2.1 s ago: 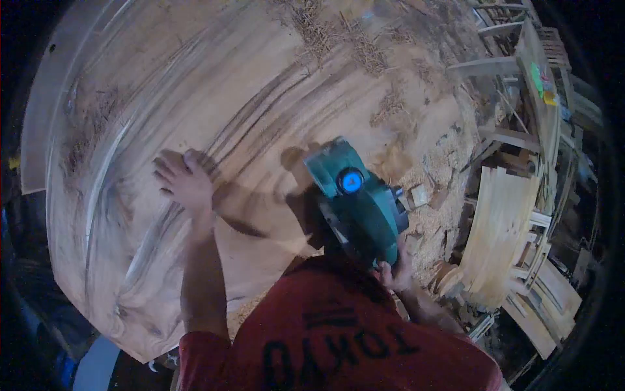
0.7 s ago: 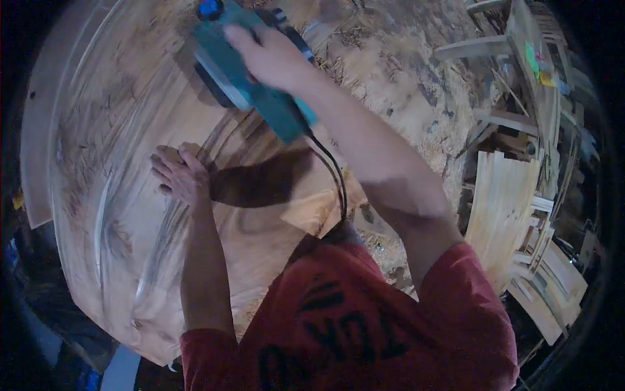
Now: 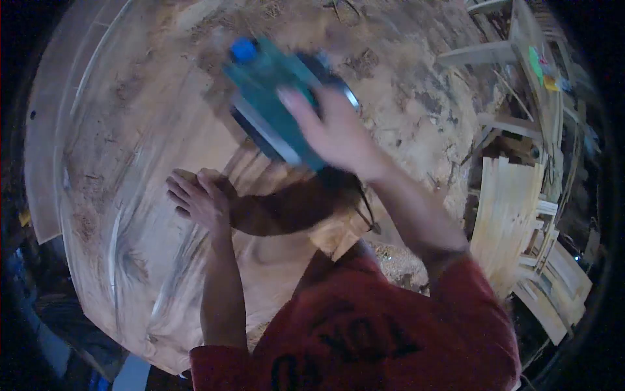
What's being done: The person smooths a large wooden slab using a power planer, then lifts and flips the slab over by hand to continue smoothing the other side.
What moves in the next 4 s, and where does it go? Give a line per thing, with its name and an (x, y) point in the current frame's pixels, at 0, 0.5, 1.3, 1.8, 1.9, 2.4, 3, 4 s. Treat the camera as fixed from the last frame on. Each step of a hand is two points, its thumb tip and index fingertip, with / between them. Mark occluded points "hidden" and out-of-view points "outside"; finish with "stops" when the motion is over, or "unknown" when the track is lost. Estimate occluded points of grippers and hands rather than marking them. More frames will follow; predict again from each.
teal electric hand planer: (288, 108) (375, 176) (406, 103) (433, 283) (419, 289) (405, 269) (401, 273) (326, 340)
left hand: (202, 172)/(173, 174) (205, 174)/(175, 173) (200, 170)/(172, 172) outside (389, 37)/(371, 7) (458, 154)/(459, 127) (196, 346)/(198, 341) (209, 347)/(211, 339)
right hand: (282, 97)/(287, 83) (402, 220)/(406, 194) (416, 108)/(398, 93) (445, 288)/(447, 284) (431, 289)/(430, 287) (415, 269)/(417, 264) (410, 271)/(409, 268) (329, 345)/(332, 339)

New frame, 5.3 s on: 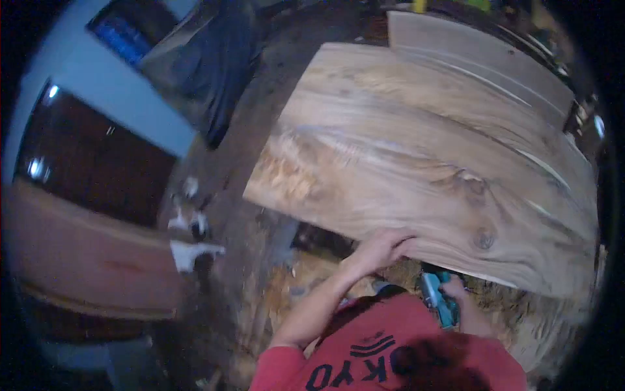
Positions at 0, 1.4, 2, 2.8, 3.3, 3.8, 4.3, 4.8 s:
teal electric hand planer: (439, 296) (234, 235) (248, 190) (255, 186) (257, 185) (257, 184) (256, 186) (242, 179)
left hand: (413, 243)/(414, 235) (288, 182)/(305, 171) (300, 176)/(313, 175) (283, 187)/(298, 186) unknown
right hand: (441, 289)/(445, 283) (222, 227)/(230, 231) (237, 181)/(242, 185) (246, 178)/(251, 184) (249, 174)/(252, 183) (248, 175)/(252, 183) (250, 175)/(254, 183) (231, 168)/(236, 175)

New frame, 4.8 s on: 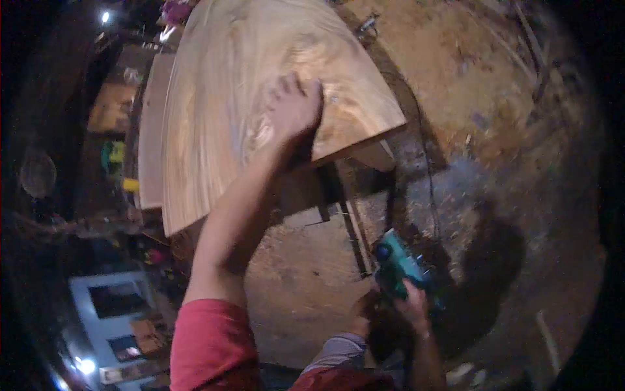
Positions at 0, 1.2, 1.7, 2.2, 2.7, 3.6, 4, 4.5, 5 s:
teal electric hand planer: (405, 272) (405, 153) (300, 57) (292, 28) stops
left hand: (316, 85)/(290, 75) (307, 273)/(318, 277) (376, 127)/(360, 132) (386, 132)/(359, 136) (470, 175)/(454, 167) (466, 177)/(450, 172) (465, 179)/(449, 174) (465, 192)/(449, 190) (467, 186)/(451, 184)
right hand: (395, 297)/(403, 280) (347, 196)/(330, 137) (243, 45)/(249, 41) (402, 132)/(359, 114) (390, 125)/(375, 113) (384, 113)/(382, 105) (383, 113)/(380, 102) (392, 114)/(386, 100) (401, 118)/(396, 106)

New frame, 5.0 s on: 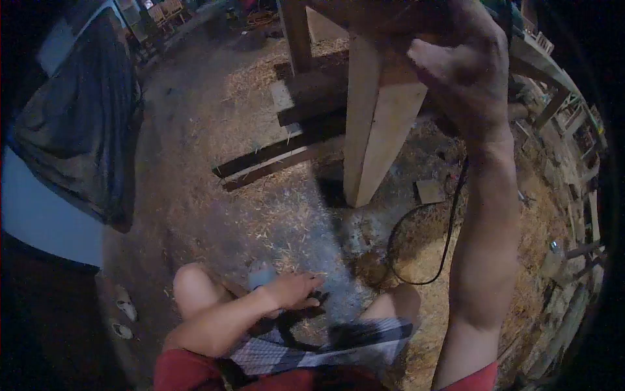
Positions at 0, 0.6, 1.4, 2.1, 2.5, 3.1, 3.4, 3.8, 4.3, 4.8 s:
teal electric hand planer: (503, 12) (503, 12) (503, 12) (503, 12) (503, 12) outside outside outside outside outside
left hand: (317, 305)/(321, 279) (305, 297)/(307, 286) (326, 304)/(318, 292) (303, 310)/(308, 305) (126, 269)/(134, 265) (111, 156)/(110, 161) (132, 87)/(132, 91) outside outside outside
right hand: (406, 25)/outside (413, 27)/outside (421, 37)/outside (400, 16)/outside (404, 6)/outside unknown

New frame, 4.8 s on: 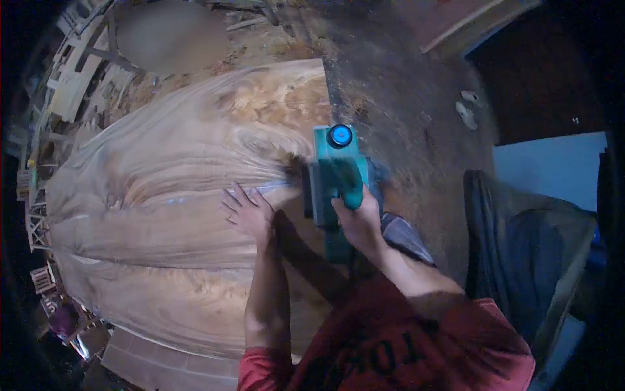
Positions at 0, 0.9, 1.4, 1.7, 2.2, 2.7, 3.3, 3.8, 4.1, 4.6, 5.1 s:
teal electric hand planer: (342, 191) (326, 129) (337, 177) (322, 123) (320, 105) (327, 130) (335, 196) (296, 99) (317, 129) (302, 82) (326, 127)
left hand: (253, 189)/(233, 183) (254, 192)/(233, 186) (344, 122)/(335, 118) (252, 114)/(233, 111) (242, 144)/(218, 135) (242, 143)/(218, 135) (230, 148)/(213, 141) (233, 185)/(211, 176) stops
right hand: (335, 201)/(342, 187) (330, 105)/(326, 120) (336, 172)/(338, 170) (325, 99)/(325, 108) (319, 72)/(317, 86) (327, 106)/(330, 112) (341, 213)/(342, 200) (286, 65)/(294, 78) (312, 114)/(316, 116) (296, 48)/(298, 64) (328, 106)/(331, 108)

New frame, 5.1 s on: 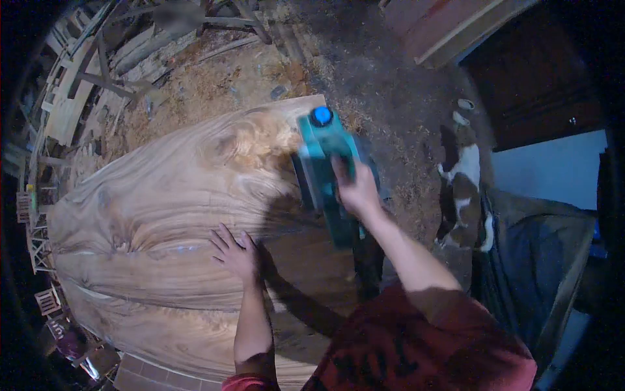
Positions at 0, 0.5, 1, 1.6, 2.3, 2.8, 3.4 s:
teal electric hand planer: (332, 174) (352, 220) (448, 261) (485, 139) (454, 66) (377, 7) (303, 30)
left hand: (243, 233)/(219, 224) (244, 234)/(219, 225) (321, 308)/(295, 304) (363, 242)/(340, 272) (337, 209)/(329, 236) (333, 205)/(344, 219) (324, 50)/(327, 53)
right hand: (337, 162)/(339, 160) (349, 216)/(348, 207) (461, 251)/(459, 240) (486, 115)/(477, 115) (451, 52)/(451, 57) outside/(372, 0) (296, 26)/(294, 28)

